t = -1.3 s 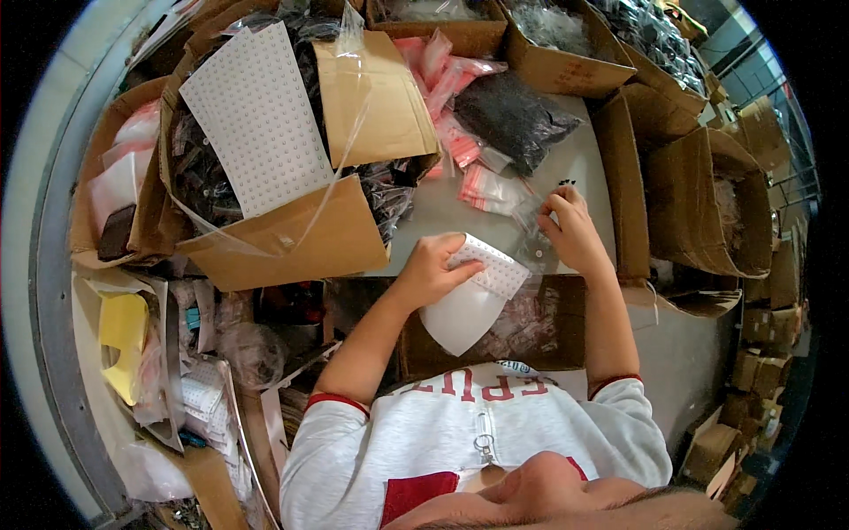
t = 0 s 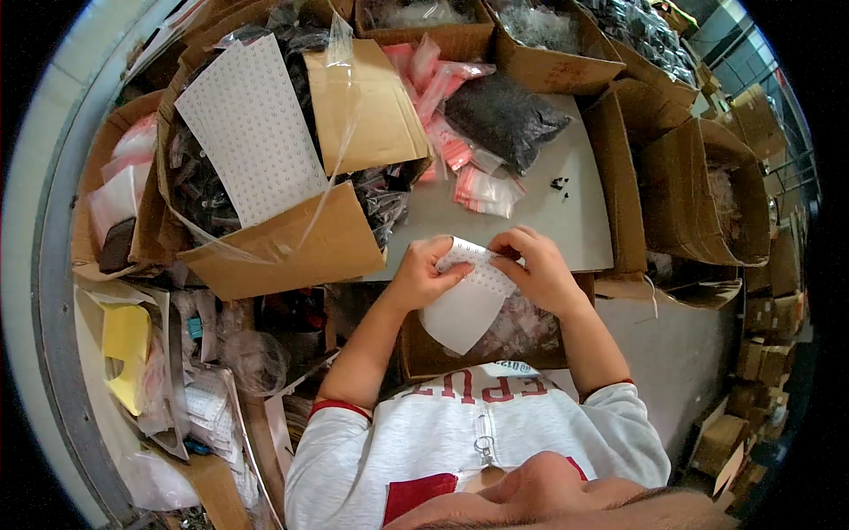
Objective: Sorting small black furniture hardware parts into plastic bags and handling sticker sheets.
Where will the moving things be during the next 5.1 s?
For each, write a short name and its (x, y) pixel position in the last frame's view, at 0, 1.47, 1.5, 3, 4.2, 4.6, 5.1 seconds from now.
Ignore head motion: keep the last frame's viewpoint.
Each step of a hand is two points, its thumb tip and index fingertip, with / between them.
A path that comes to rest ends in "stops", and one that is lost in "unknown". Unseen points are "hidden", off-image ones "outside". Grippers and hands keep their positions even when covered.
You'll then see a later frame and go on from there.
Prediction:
stack of red-striped zip bags: (488, 192) (475, 189) (472, 188) (488, 212) stops
small clear zip bag: hidden (521, 254) (521, 254) (547, 238) (545, 261) (548, 258) hidden
left hand: (467, 268)/(461, 258) (478, 279)/(473, 266) (478, 280)/(474, 266) (474, 283)/(467, 272) (469, 281)/(467, 268) (474, 286)/(462, 273) (475, 286)/(465, 273)
right hand: (497, 263)/(498, 248) (496, 189)/(496, 173) (492, 187)/(492, 172) (559, 227)/(579, 211) (551, 274)/(559, 272) (483, 272)/(486, 261) (516, 244)/(517, 235)

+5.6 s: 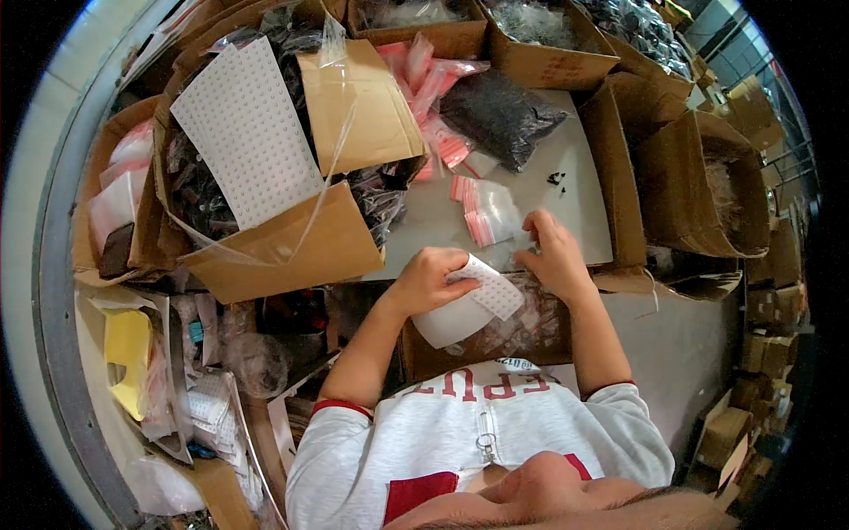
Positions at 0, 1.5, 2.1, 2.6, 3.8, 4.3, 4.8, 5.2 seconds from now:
small clear zip bag: (525, 241) (542, 247) (534, 234) (537, 226) hidden hidden hidden hidden
right hand: (527, 245)/(533, 224) (542, 245)/(552, 235) (544, 219)/(554, 232) (480, 271)/(484, 256) (511, 292)/(520, 270) (512, 288)/(515, 268) (525, 283)/(523, 271) (525, 232)/(522, 210)

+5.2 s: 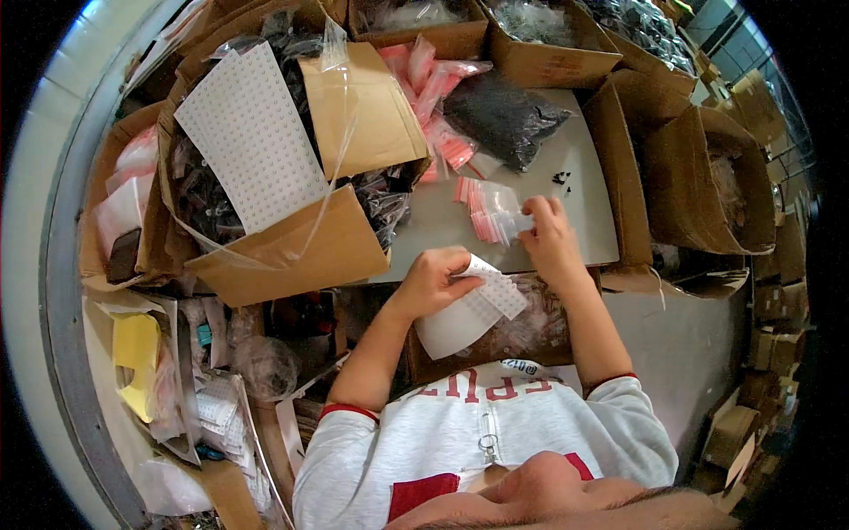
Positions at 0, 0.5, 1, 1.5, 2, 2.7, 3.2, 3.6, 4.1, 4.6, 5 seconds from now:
small clear zip bag: (511, 227) (505, 232) (510, 229) (534, 256) (544, 269) hidden hidden hidden hidden hidden hidden
small clear zip bag: hidden hidden hidden (523, 239) (523, 239) (523, 239) (529, 233) (543, 250) (540, 251) (542, 251) (549, 244)
right hand: (528, 233)/(525, 211) (518, 232)/(519, 213) (516, 236)/(521, 223) (538, 246)/(550, 235) (558, 262)/(572, 255) (500, 279)/(506, 267) (541, 235)/(541, 210) (561, 252)/(567, 219) (550, 242)/(548, 222) (547, 247)/(556, 220) (564, 241)/(571, 214)

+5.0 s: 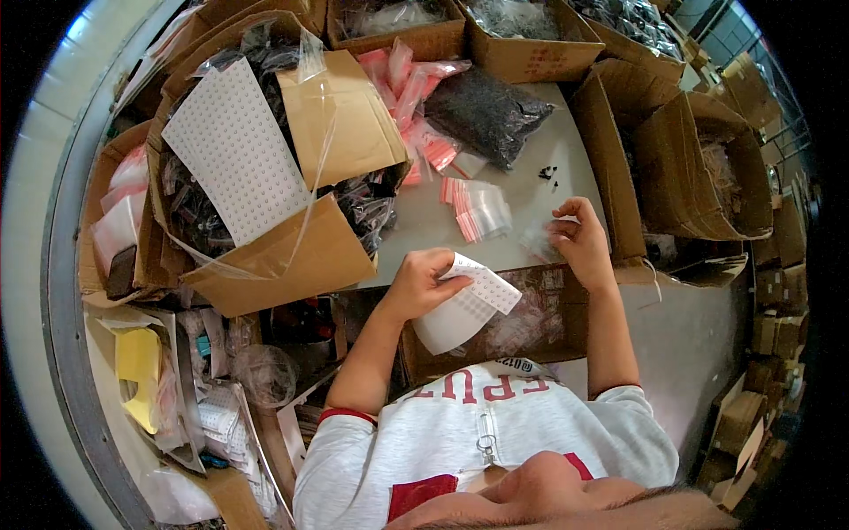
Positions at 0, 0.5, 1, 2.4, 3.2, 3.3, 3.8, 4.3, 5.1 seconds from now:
curled white sticker sheet: (466, 301) (466, 301) (466, 301) (467, 304) (494, 306) (493, 306) (496, 308) (496, 306) (477, 308)
small clear zip bag: hidden hidden hidden (482, 233) (485, 229) (487, 229) (520, 232) (521, 221) hidden
left hand: (466, 281)/(464, 269) (465, 281)/(463, 268) (468, 281)/(463, 268) (474, 285)/(463, 273) (482, 303)/(481, 293) (484, 303)/(482, 295) (483, 306)/(481, 299) (483, 304)/(476, 296) (481, 296)/(468, 285)
right hand: (555, 237)/(561, 209) (543, 228)/(551, 218) (502, 273)/(500, 255) (501, 231)/(499, 217) (497, 235)/(504, 218) (499, 231)/(510, 216) (531, 231)/(539, 226) (540, 218)/(541, 208) (481, 282)/(487, 264)

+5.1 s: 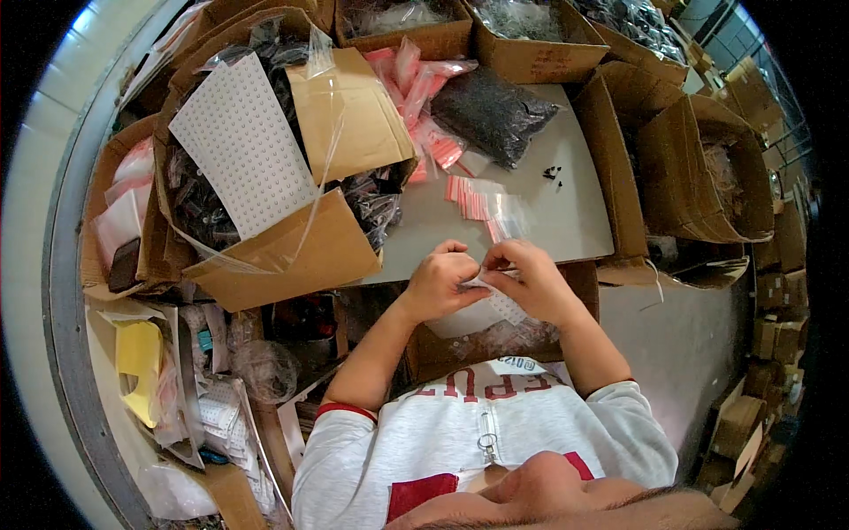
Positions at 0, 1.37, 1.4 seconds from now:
left hand: (484, 294)/(471, 283) (474, 271)/(467, 260) (474, 271)/(467, 261)
right hand: (485, 279)/(491, 262) (512, 281)/(519, 260) (508, 281)/(516, 262)

